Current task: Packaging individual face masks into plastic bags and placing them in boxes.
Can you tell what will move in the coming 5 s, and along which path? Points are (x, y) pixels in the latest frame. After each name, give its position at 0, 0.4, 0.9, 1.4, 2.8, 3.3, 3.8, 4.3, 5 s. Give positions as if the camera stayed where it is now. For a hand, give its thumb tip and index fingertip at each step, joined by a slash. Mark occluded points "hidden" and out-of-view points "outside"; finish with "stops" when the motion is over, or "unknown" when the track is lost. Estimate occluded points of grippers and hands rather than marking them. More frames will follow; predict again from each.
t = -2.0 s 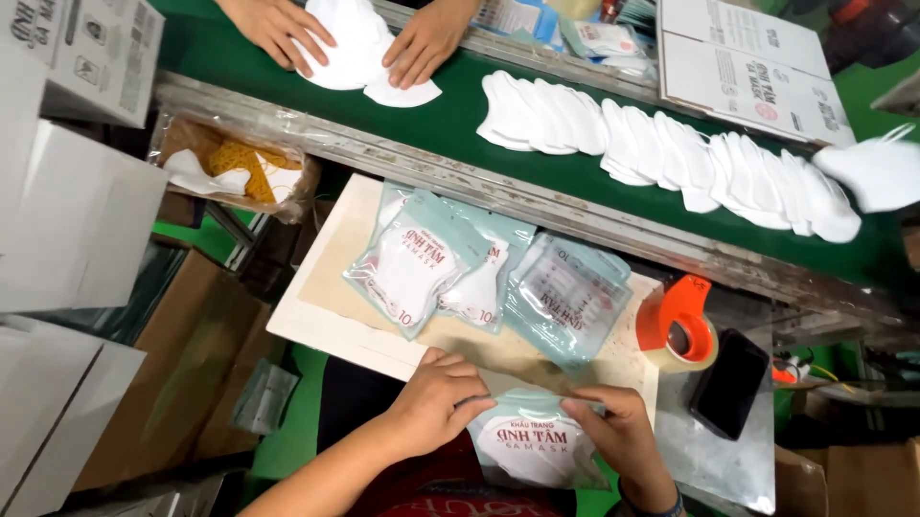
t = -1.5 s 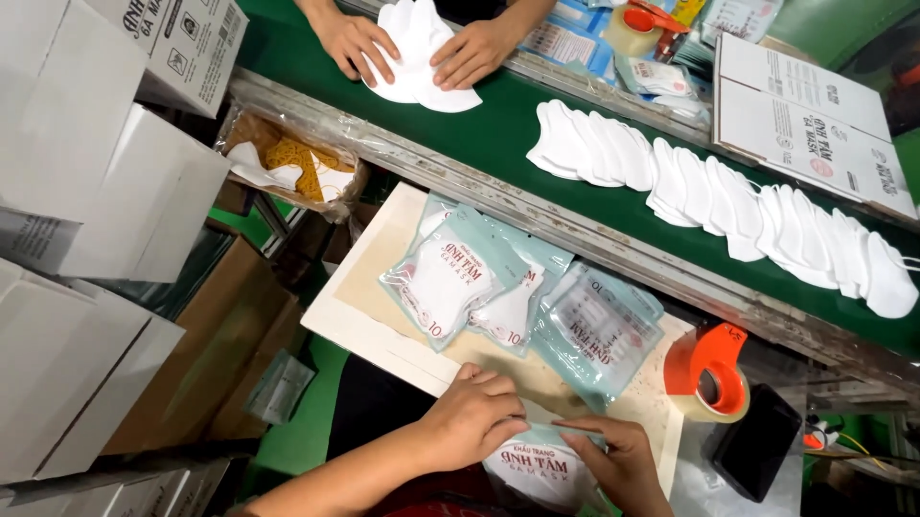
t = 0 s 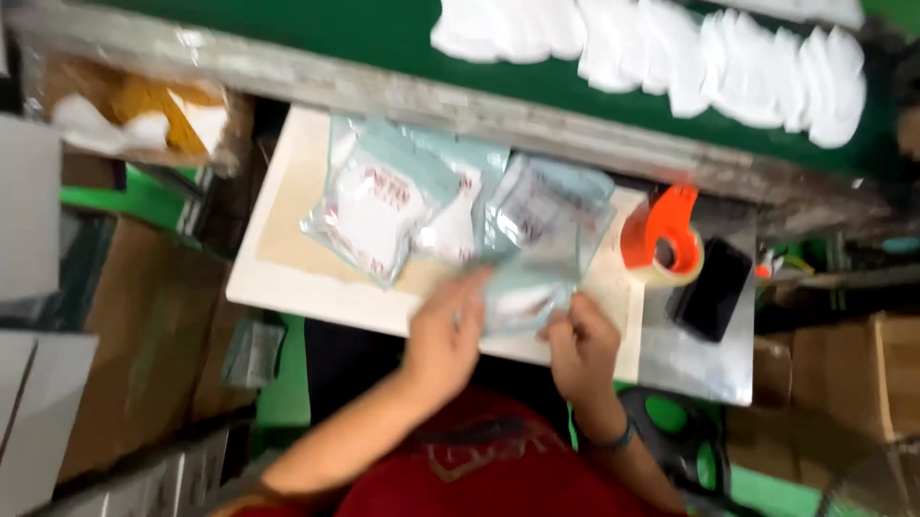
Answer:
teal zip mask bag: (529, 292) (567, 308) (553, 292) (584, 208) (592, 244) stops
stack of white masks: (526, 302) (570, 311) (478, 283) (336, 202) (301, 150) (428, 308) (388, 351) (149, 71) (138, 139)
left hand: (484, 318)/(493, 312) (520, 330)/(515, 290) (462, 312)/(466, 279) (303, 241)/(285, 220) (257, 143)/(264, 133) (378, 297)/(387, 267) (356, 275)/(361, 275) (131, 99)/(136, 57) (124, 117)/(108, 108)
right hand: (561, 321)/(558, 334) (529, 346)/(527, 339) (589, 291)/(590, 280) (595, 224)/(646, 197) (415, 324)/(401, 313) (400, 300)/(411, 266) (419, 323)/(404, 309) (437, 285)/(439, 260) (437, 283)/(435, 279)

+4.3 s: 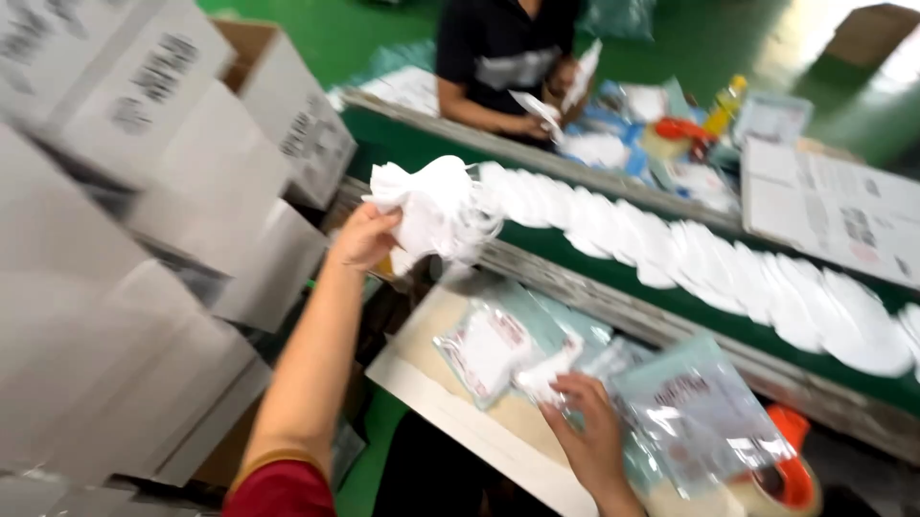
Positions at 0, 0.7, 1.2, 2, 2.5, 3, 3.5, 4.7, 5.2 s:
stack of white masks: (434, 208) (375, 243) (365, 235) stops
stack of white masks: (520, 197) (520, 197) (522, 209) (570, 439) (585, 483) (573, 478) (357, 370) (572, 502) outside
left hand: (399, 219)/(411, 200) (367, 228)/(361, 221) (505, 180)/(471, 190) (550, 456)/(561, 358) (550, 505)/(566, 433) (549, 507)/(570, 459) (411, 307)/(402, 288) (562, 502)/(577, 438) outside/(577, 438)
right hand: (544, 408)/(552, 387) (542, 411)/(541, 406) (520, 241)/(556, 226) (592, 505)/(595, 442) (574, 499)/(574, 474) outside/(620, 460) (614, 510)/(601, 482) (570, 508)/(582, 471) outside/(575, 514)

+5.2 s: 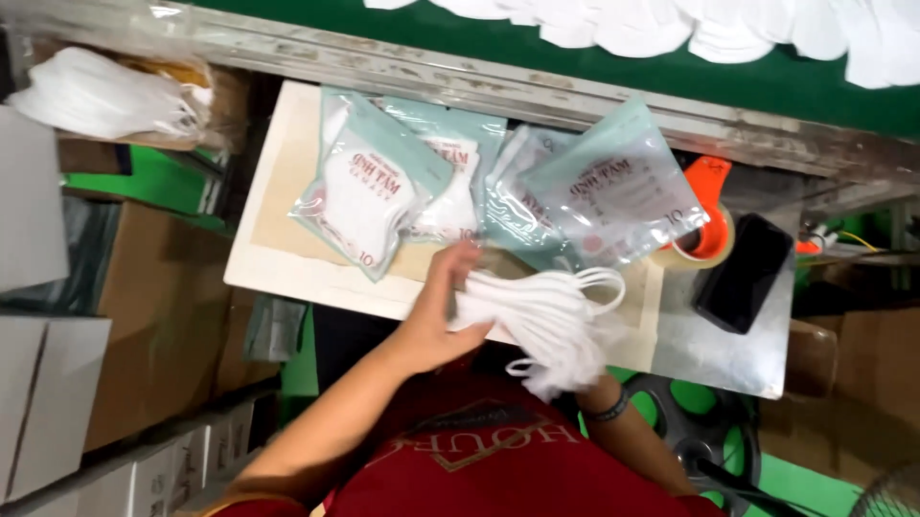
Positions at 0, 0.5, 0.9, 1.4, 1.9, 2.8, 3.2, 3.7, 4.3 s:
teal zip mask bag: (615, 187) (623, 170) (618, 165) (563, 260) (565, 248) (582, 287) (518, 284) (523, 342) (503, 359)
stack of white masks: (539, 323) (464, 344) (433, 369) (485, 372) (498, 369) (482, 300) (514, 285) (519, 351) (499, 369)
left hand: (494, 333)/(479, 259) (445, 349)/(466, 322) (409, 375)/(423, 352) (461, 371)/(485, 341) (480, 360)/(494, 337) (499, 305)/(501, 275) (496, 316)/(512, 300) (496, 339)/(491, 327) (476, 345)/(465, 338)
right hand: (514, 345)/(503, 312) (537, 164)/(562, 149) (543, 234)/(544, 231) (513, 311)/(518, 291) (541, 268)/(526, 253) (488, 326)/(489, 284) (497, 341)/(493, 295) (524, 335)/(518, 309) (520, 326)/(513, 316)

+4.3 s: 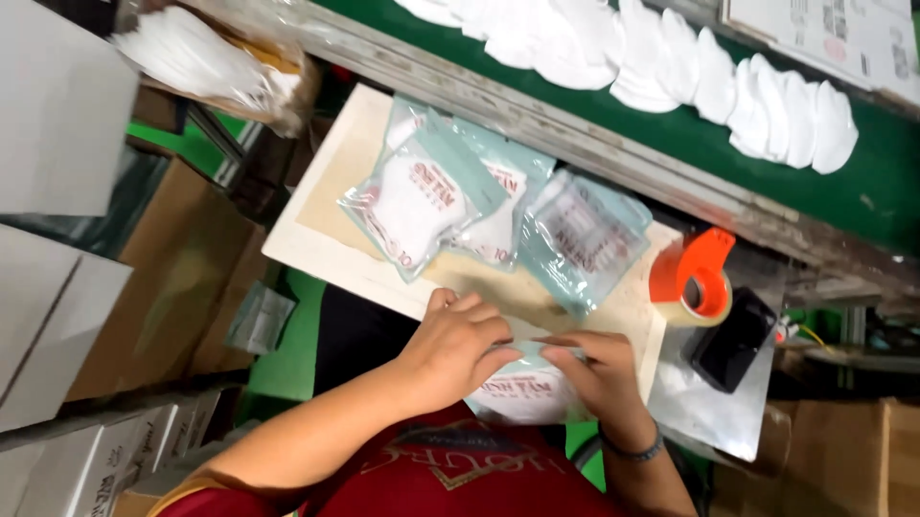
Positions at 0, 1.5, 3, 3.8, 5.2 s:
teal zip mask bag: (529, 382) (489, 237) (513, 243) stops
stack of white masks: (526, 391) (485, 260) (470, 253) stops
stack of white masks: hidden outside (518, 378) (574, 380) (513, 395)
teal zip mask bag: (581, 237) (581, 237) (581, 237) (581, 237) (607, 279)
left hand: (509, 362)/(500, 353) (466, 7)/outside (515, 372)/(531, 325) (508, 427)/(532, 311) (509, 391)/(544, 325)
right hand: (547, 355)/(541, 344) (478, 275)/(508, 235) (530, 375)/(541, 331) (540, 392)/(544, 363) (558, 313)/(559, 289)

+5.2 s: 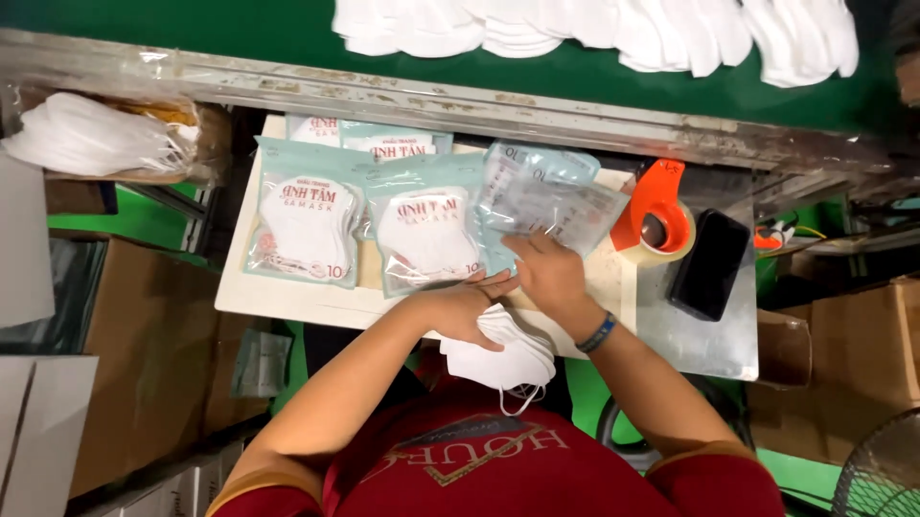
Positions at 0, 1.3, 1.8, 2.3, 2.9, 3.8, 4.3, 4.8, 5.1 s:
teal zip mask bag: (428, 225) (428, 225) (428, 225) (428, 225) (368, 226) (270, 349) outside outside outside
stack of white masks: (499, 356) (521, 272) (519, 353) (492, 357) (418, 260) outside outside hidden hidden
teal zip mask bag: (553, 218) (505, 269) (502, 339) (463, 353) (377, 256) (280, 351) outside outside outside
filled teal mask bag: (308, 213) (308, 213) (308, 213) (308, 213) (308, 213) (328, 285) outside outside hidden
left hand: (493, 353)/(512, 281) (496, 296)/(509, 283) (507, 324)/(498, 280) (473, 332)/(456, 328) (405, 273)/(331, 234) (334, 358)/(285, 292) outside outside outside
right hand: (521, 265)/(514, 241) (501, 315)/(495, 273) (531, 335)/(527, 313) (529, 319)/(520, 314) (424, 235)/(436, 199) unknown

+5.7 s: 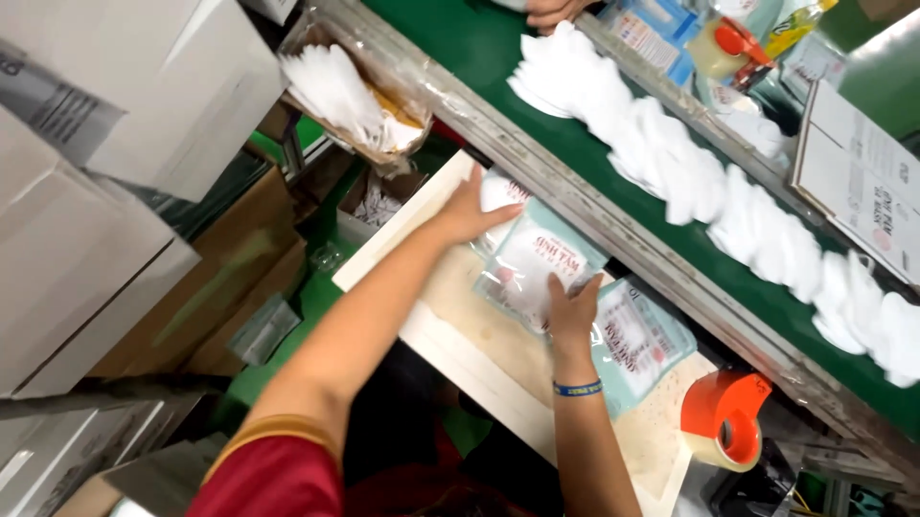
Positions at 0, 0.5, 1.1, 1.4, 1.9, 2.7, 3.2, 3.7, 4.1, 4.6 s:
pair of filled teal mask bags: (532, 251) (481, 335) outside (192, 488) outside hidden hidden hidden hidden hidden
stack of white masks: (568, 79) hidden hidden hidden hidden (567, 92) (585, 126) (589, 390) (557, 366) (541, 356)
left hand: (513, 218)/(471, 163) (443, 363)/(449, 300) outside (157, 485)/(136, 476) outside (595, 53)/(541, 40) (587, 150)/(601, 96) (567, 392)/(622, 350) (534, 378)/(574, 322) (520, 383)/(540, 325)
right hand: (551, 277)/(598, 269) (492, 385)/(535, 294) (411, 433)/(392, 395) (411, 417)/(393, 387) (440, 418)/(436, 390) (553, 143)/(600, 120) (629, 197)/(650, 166) (611, 440)/(626, 362) (574, 405)/(588, 351) (538, 401)/(570, 333)

